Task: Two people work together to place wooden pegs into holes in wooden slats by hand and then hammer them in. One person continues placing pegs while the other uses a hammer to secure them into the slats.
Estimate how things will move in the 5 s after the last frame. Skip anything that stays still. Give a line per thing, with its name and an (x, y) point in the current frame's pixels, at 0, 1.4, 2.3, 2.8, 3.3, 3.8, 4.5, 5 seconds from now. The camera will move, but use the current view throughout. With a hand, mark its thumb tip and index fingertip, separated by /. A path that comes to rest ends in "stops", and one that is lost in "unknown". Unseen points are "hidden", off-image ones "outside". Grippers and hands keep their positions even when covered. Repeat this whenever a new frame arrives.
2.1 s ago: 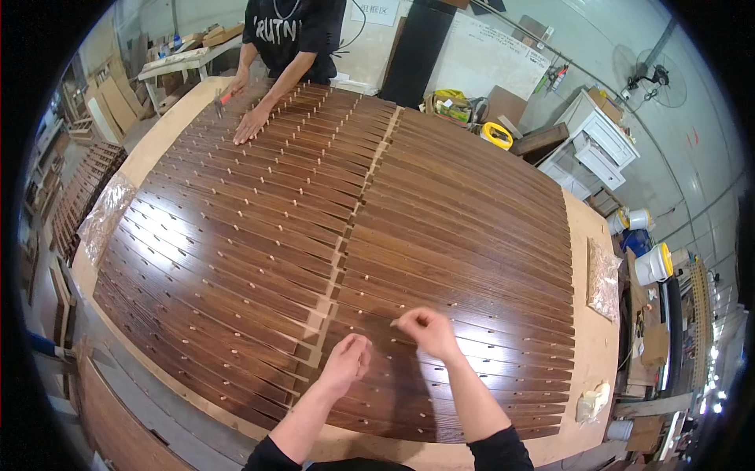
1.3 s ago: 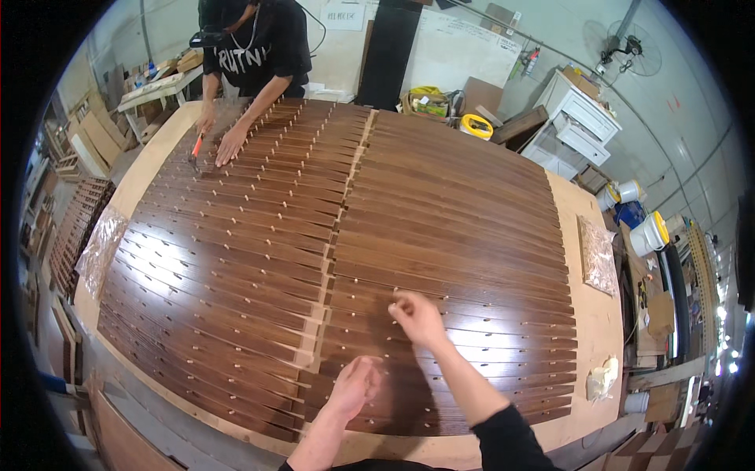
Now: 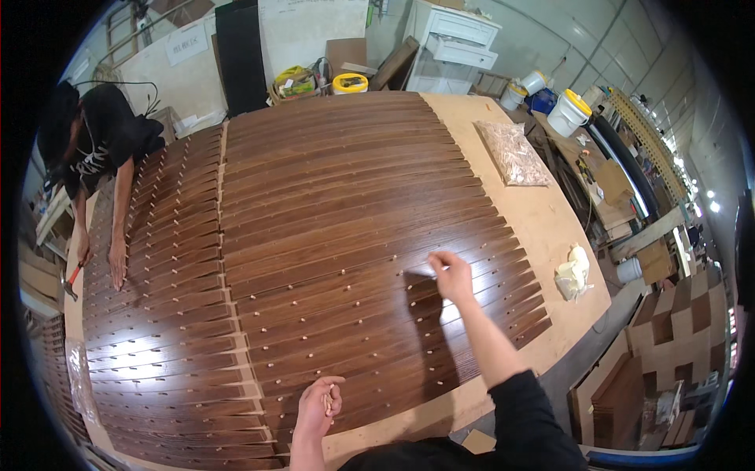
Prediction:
handful of wooden pegs: (328, 404) (381, 428) (418, 395) (410, 383) (416, 381) (414, 382) (445, 363) (437, 351)
left hand: (326, 383)/(337, 378) (385, 409)/(386, 417) (412, 385)/(415, 378) (398, 371)/(405, 369) (417, 383)/(408, 384) (418, 385)/(409, 387) (451, 364)/(446, 366) (428, 336)/(437, 339)
right hand: (431, 259)/(433, 255) (396, 422)/(392, 409) (467, 341)/(463, 341) (488, 292)/(484, 290) (490, 239)/(489, 239) (469, 238)/(473, 236) (460, 352)/(450, 350) (472, 251)/(469, 253)

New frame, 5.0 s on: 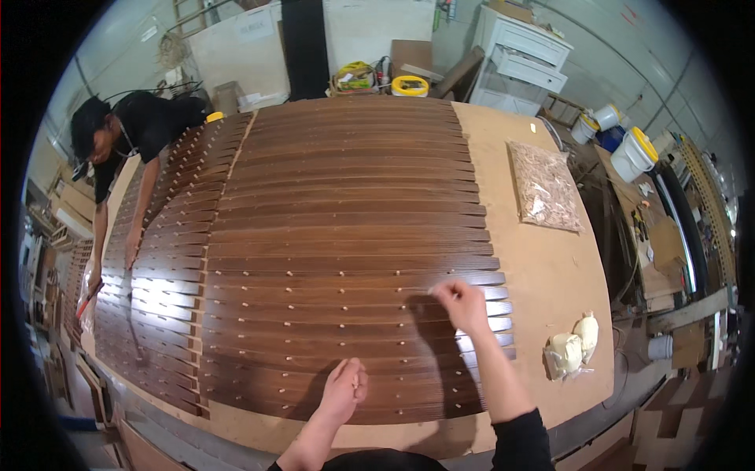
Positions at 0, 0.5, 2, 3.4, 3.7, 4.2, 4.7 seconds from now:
handful of wooden pegs: (356, 382) (358, 387) (346, 361) (350, 349) (330, 335) (340, 338) (339, 327)
left hand: (355, 363)/(362, 370) (360, 373)/(370, 369) (344, 343)/(354, 350) (347, 328)/(357, 347) (319, 315)/(334, 335) (334, 326)/(342, 339) (330, 315)/(341, 327)
right hand: (439, 290)/(438, 291) (449, 255)/(456, 256) (396, 257)/(394, 254) (354, 342)/(355, 333) (356, 290)/(358, 291) (350, 259)/(353, 258) (370, 316)/(375, 304)

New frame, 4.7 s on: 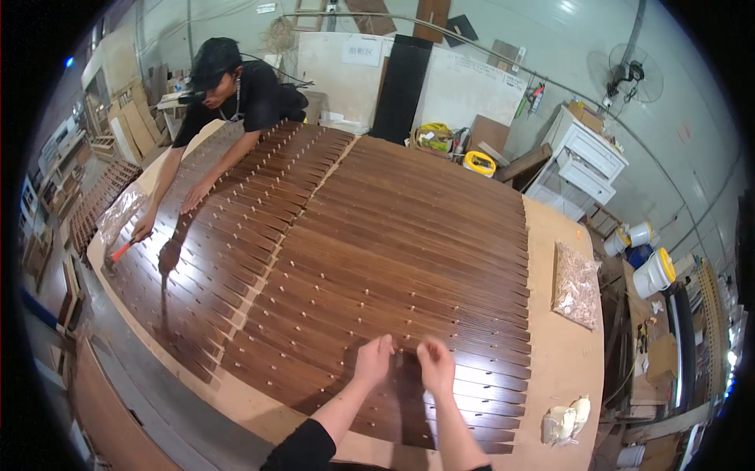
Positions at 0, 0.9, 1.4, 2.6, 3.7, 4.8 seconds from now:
handful of wooden pegs: (390, 350) (339, 381) (322, 372) (321, 344) (324, 344) (300, 339)
left hand: (389, 337)/(390, 351) (324, 363)/(339, 369) (320, 359)/(329, 366) (321, 330)/(332, 343) (325, 333)/(334, 348) (301, 331)/(314, 327)
right hand: (421, 348)/(426, 341) (328, 393)/(329, 383) (313, 385)/(316, 375) (390, 282)/(391, 278) (396, 283)/(400, 278) (357, 272)/(361, 270)

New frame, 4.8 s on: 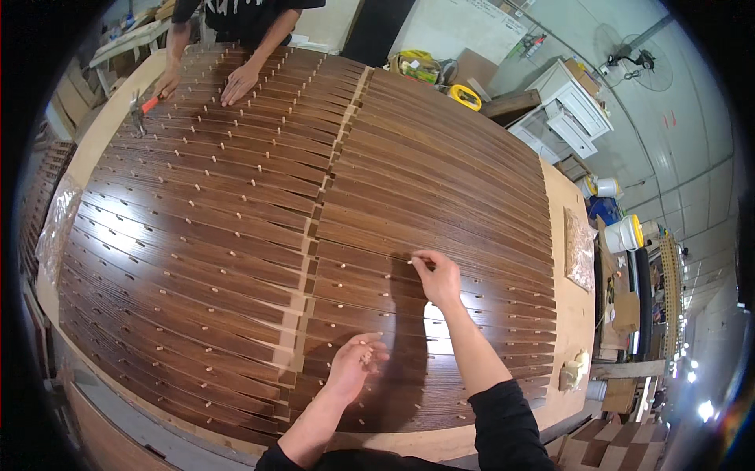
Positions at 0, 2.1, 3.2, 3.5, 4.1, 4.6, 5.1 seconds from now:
handful of wooden pegs: (367, 357) (360, 366) (319, 317) (332, 286) (328, 259) (331, 254) (337, 265)
left hand: (367, 348)/(376, 336) (364, 348)/(370, 333) (320, 292)/(322, 297) (331, 265)/(333, 271) (326, 241)/(331, 240) (325, 237)/(332, 241) (335, 243)/(343, 249)
right hand: (417, 260)/(418, 255) (366, 355)/(359, 343) (346, 250)/(352, 247) (343, 276)/(342, 268) (378, 241)/(385, 240) (345, 263)/(347, 251) (360, 247)/(358, 243)

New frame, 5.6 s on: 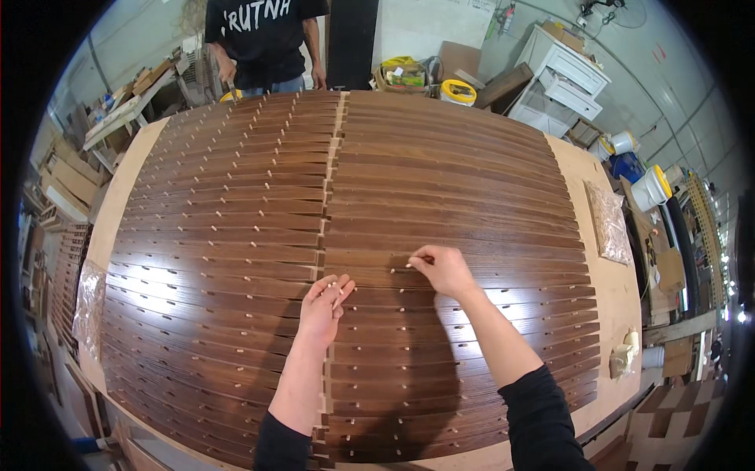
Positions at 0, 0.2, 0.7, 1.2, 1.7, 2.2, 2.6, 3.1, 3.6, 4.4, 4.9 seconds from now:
handful of wooden pegs: (336, 298) (329, 292) (328, 290) (339, 283) (337, 274) (343, 284) (331, 293) (330, 290) (343, 261) hidden hidden
small wooden peg: hidden hidden hidden hidden hidden (384, 284) (384, 284) (377, 283) (371, 242) (389, 214) (399, 211)
left hand: (335, 287)/(336, 277) (325, 276)/(328, 273) (326, 277)/(328, 276) (340, 264)/(345, 259) (330, 254)/(334, 258) (344, 263)/(351, 258) (335, 273)/(336, 267) (331, 271)/(335, 270) (343, 250)/(346, 252) (355, 256)/(356, 255) (359, 255)/(351, 254)
right hand: (417, 262)/(418, 260) (366, 263)/(367, 259) (351, 270)/(353, 269) (398, 249)/(404, 249) (392, 257)/(399, 248) (387, 237)/(391, 236) (390, 235)/(398, 236) (384, 287)/(379, 278) (380, 247)/(378, 242) (387, 220)/(387, 212) (398, 216)/(402, 212)

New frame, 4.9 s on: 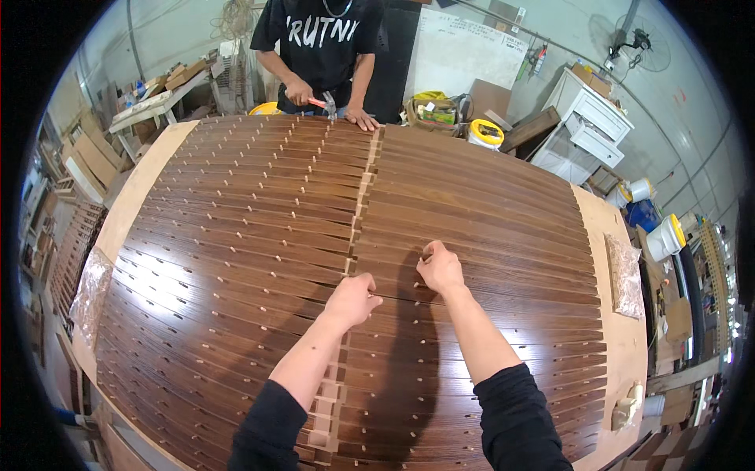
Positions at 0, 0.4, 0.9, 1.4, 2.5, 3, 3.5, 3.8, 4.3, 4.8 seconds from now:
handful of wooden pegs: hidden hidden (347, 303) (354, 304) (360, 324) (411, 313) hidden hidden hidden hidden
left hand: (378, 298)/(370, 297) (369, 298)/(361, 299) (348, 290)/(347, 283) (358, 302)/(359, 296) (343, 308)/(351, 307) (392, 307)/(409, 300) (430, 333)/(418, 313) (431, 331)/(421, 313) (432, 377)/(417, 344) (419, 425)/(417, 403)
right hand: (421, 262)/(424, 257) (373, 275)/(376, 271) (377, 286)/(380, 279) (383, 313)/(386, 307) (377, 332)/(378, 314) (415, 325)/(415, 317) (418, 267)/(423, 266) (416, 268)/(424, 264) outside/(513, 469) outside

